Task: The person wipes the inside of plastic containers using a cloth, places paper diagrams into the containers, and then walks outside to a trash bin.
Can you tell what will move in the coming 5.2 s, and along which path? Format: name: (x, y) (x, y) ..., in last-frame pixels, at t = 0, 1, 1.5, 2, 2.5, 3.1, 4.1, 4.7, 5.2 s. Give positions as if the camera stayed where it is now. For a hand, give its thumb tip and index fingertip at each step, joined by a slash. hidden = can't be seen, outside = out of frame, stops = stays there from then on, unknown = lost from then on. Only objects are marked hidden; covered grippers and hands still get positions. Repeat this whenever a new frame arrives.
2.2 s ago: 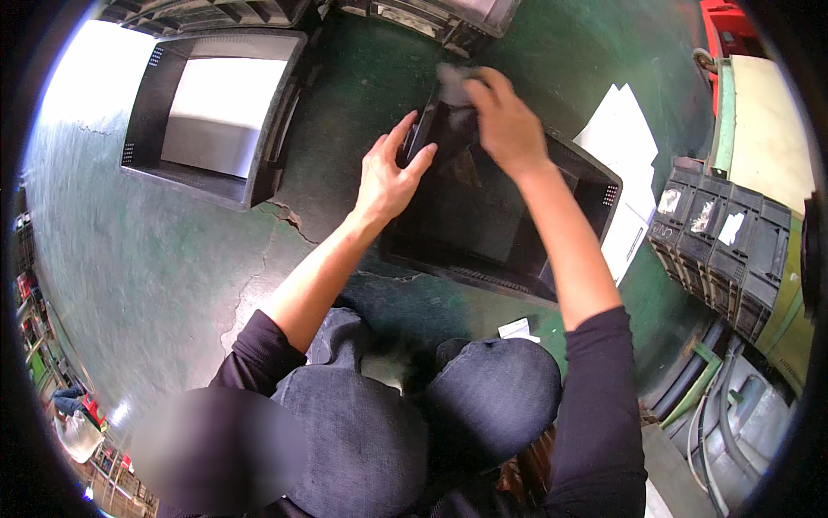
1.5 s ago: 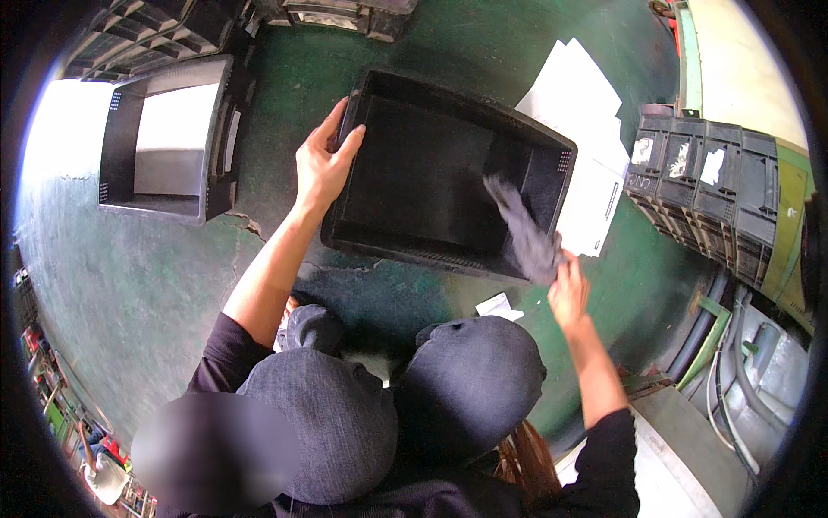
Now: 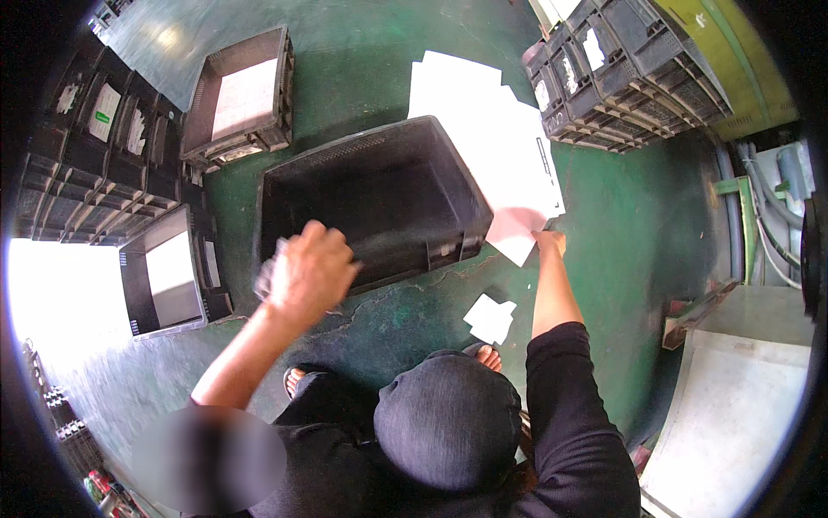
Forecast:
grey cloth: (268, 277) (232, 275) (291, 317) (275, 350) (287, 362) (197, 386) (149, 381) (173, 363) (258, 335)
black plastic crate: (369, 207) (308, 177) (340, 229) (349, 229) (349, 229) (204, 273) (135, 284) stops
pink paper sheet: (515, 220) (577, 124) (368, 203) (343, 234) (323, 239) (190, 291) (137, 286) stops
black plastic crate: (653, 58) (653, 58) (653, 58) (653, 58) (653, 58) (653, 58) (653, 58) (644, 4) (334, 188)
left hand: (356, 268)/(341, 264) (295, 253)/(282, 253) (366, 319)/(360, 300) (285, 337)/(278, 326) (284, 327)/(261, 308) (157, 366)/(153, 355) (126, 399)/(125, 396) (138, 373)/(140, 360) (253, 275)/(251, 294)
right hand: (529, 228)/(544, 238) (638, 134)/(636, 137) (319, 248)/(323, 233) (340, 247)/(340, 208) (400, 185)/(416, 132) (262, 258)/(277, 225) (458, 43)/(474, 11) (690, 79)/(702, 67) (435, 273)/(421, 269)

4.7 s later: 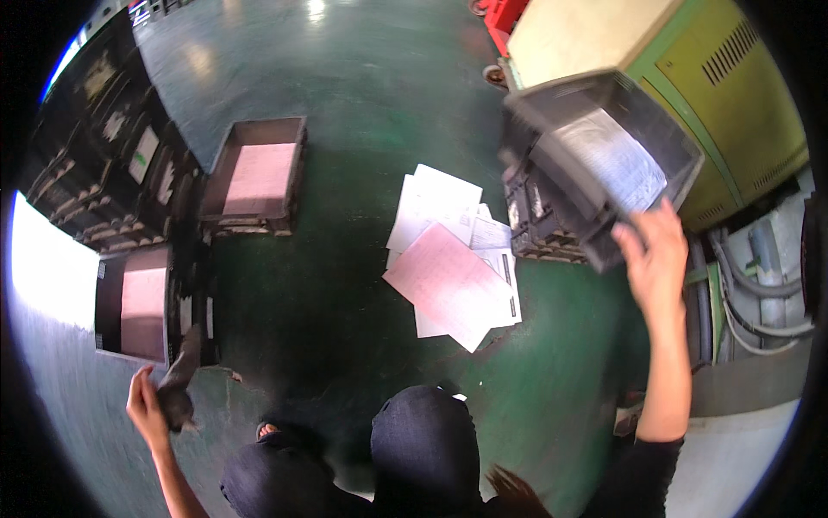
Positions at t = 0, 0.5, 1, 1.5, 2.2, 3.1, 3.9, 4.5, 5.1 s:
grey cloth: (179, 382) (256, 382) (284, 377) (292, 376) (289, 385) (152, 419) (150, 397) (204, 388) (274, 422)
black plastic crate: (603, 158) (340, 285) (350, 329) (358, 332) (348, 331) (303, 158) (276, 147) (285, 125) (285, 125)
black plastic crate: (563, 220) (563, 220) (563, 220) (563, 220) (563, 220) (563, 220) (563, 220) (563, 220) (617, 189)
left hand: (146, 378)/(149, 369) (263, 337)/(256, 349) (304, 393)/(288, 380) (314, 399)/(295, 390) (303, 400)/(285, 397) (128, 480)/(136, 492) (120, 441)/(119, 435) (142, 393)/(147, 399) (240, 397)/(255, 378)
right hand: (627, 227)/(642, 213) (404, 366)/(394, 362) (401, 417)/(390, 398) (380, 294)/(387, 288) (362, 381)/(354, 350) (330, 235)/(325, 206) (278, 204)/(276, 180) (381, 152)/(381, 116) (618, 196)/(628, 184)

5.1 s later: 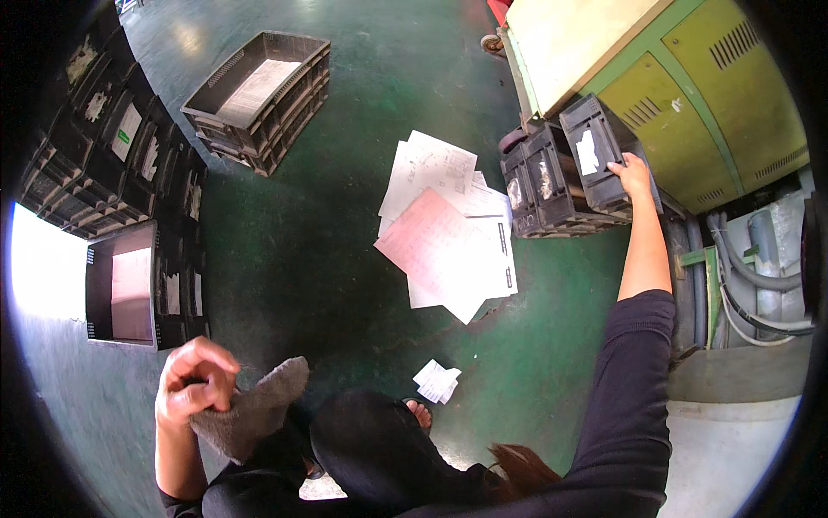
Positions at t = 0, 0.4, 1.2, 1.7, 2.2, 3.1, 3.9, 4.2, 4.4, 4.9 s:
grey cloth: (248, 412) (255, 373) (194, 367) (193, 380) (187, 363) (152, 373) (231, 362) (243, 358) (261, 360) (248, 370)
black plastic crate: (608, 155) (548, 162) (331, 302) (335, 304) (337, 249) (231, 67) (248, 77) stops
black plastic crate: (556, 181) (556, 181) (556, 181) (556, 181) (556, 181) hidden (572, 177) (577, 174) (596, 163) (360, 37)
left hand: (211, 388)/(226, 366) (230, 337)/(244, 328) (158, 333)/(172, 325) (167, 348)/(180, 343) (168, 323)/(182, 321) (140, 336)/(152, 333) (209, 330)/(220, 331) (219, 329)/(231, 331) (237, 326)/(249, 328) (234, 342)/(249, 339)
right hand: (609, 163)/(619, 151) (584, 177)/(578, 147) (361, 365)/(362, 349) (355, 358)/(338, 333) (413, 326)/(393, 309) (224, 98)/(225, 77) (540, 203)/(565, 198) (583, 210)/(598, 199) (610, 204)/(616, 191) (385, 68)/(398, 45)

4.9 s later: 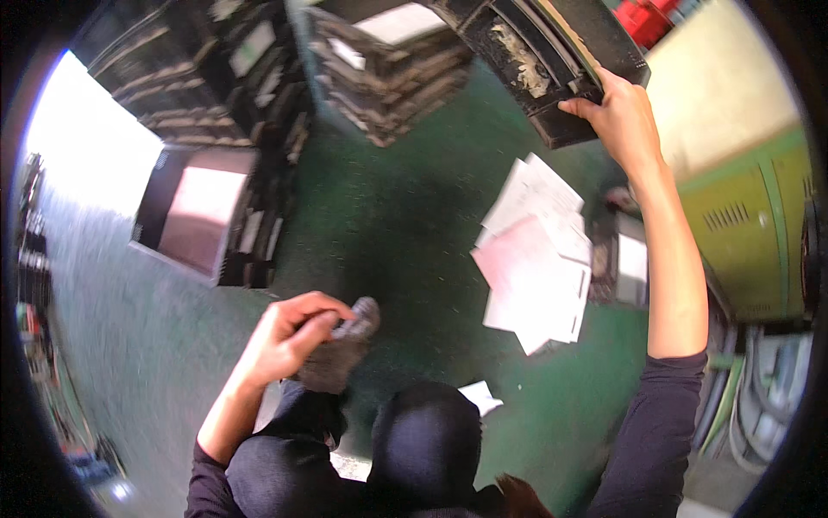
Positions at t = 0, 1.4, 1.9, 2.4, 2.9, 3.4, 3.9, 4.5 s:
grey cloth: (336, 352) (225, 328) (278, 349) (362, 359) (370, 351) (330, 366) (353, 375) (352, 376)
black plastic crate: (550, 54) outside outside outside outside hidden hidden hidden
black plastic crate: (621, 262) (621, 262) (621, 262) (621, 262) (613, 266) (418, 292) (409, 298) (403, 299)
large folded white paper: (631, 259) (631, 259) (631, 259) (631, 259) (618, 274) (420, 295) (405, 296) (403, 296)
left hand: (330, 320)/(347, 320) (267, 305)/(283, 305) (293, 317)/(310, 315) (342, 318)/(350, 321) (346, 311)/(353, 313) (345, 329)/(342, 330) (379, 341)/(361, 347) (381, 346)/(354, 356)
right hand: (572, 100)/(588, 82) (395, 1)/outside (394, 11)/outside (591, 301)/(616, 299) (591, 344)/(599, 336) (479, 358)/(477, 357) (434, 298)/(442, 274) (426, 264)/(436, 258)

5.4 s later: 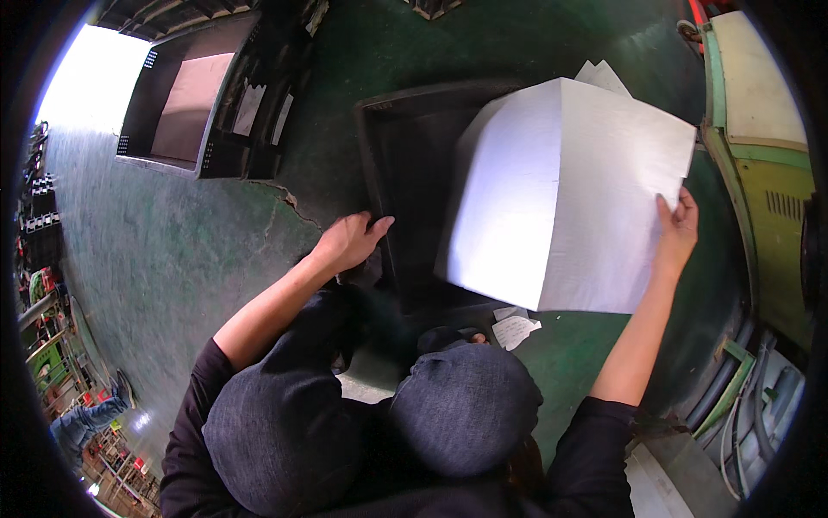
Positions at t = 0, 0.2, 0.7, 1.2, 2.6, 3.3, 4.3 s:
grey cloth: (365, 269) (364, 271) (285, 236) (287, 229) stops
black plastic crate: (433, 201) (451, 203) (459, 196) stops
large folded white paper: (563, 197) (634, 199) (685, 179) (497, 198) (417, 190) (380, 207) (378, 214)
left hand: (391, 218)/(365, 231) (389, 223)/(365, 228) (288, 208)/(279, 210) (403, 226)/(403, 229) (373, 155)/(371, 138) (357, 186)/(363, 185) (349, 192)/(358, 192)
right hand: (668, 200)/(683, 191) (743, 224)/(755, 220) (713, 231)/(727, 221) (425, 274)/(423, 258) (460, 233)/(468, 211) (608, 218)/(620, 220) (621, 230)/(622, 232)

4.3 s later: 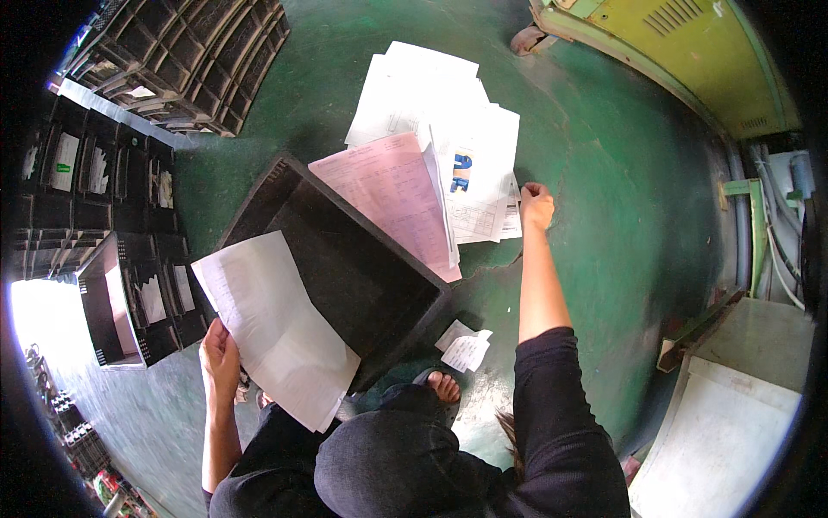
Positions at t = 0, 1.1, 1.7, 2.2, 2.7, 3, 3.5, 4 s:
black plastic crate: (330, 278) (330, 278) (330, 278) (330, 278) (330, 278) (330, 278) (303, 249) (215, 233)
large folded white paper: (276, 326) (274, 329) (222, 337) (205, 346) (201, 321) (332, 225) (607, 239) (460, 237)
white diagram sheets: (479, 171) (534, 163) (322, 257) (316, 274) (249, 330) (249, 330) (294, 254) (195, 254)
left hand: (232, 330)/(239, 325) (234, 329)/(238, 332) (164, 349)/(170, 332) (147, 363)/(150, 347) (185, 330)/(200, 321) (206, 308)/(177, 298) (269, 281)/(252, 275) (202, 259)/(170, 232)
right hand: (519, 182)/(523, 182) (511, 219)/(515, 197) (333, 327)/(331, 314) (316, 314)/(308, 281) (238, 390)/(227, 297) (381, 225)/(384, 193) (659, 249)/(673, 211) (511, 200)/(510, 181)

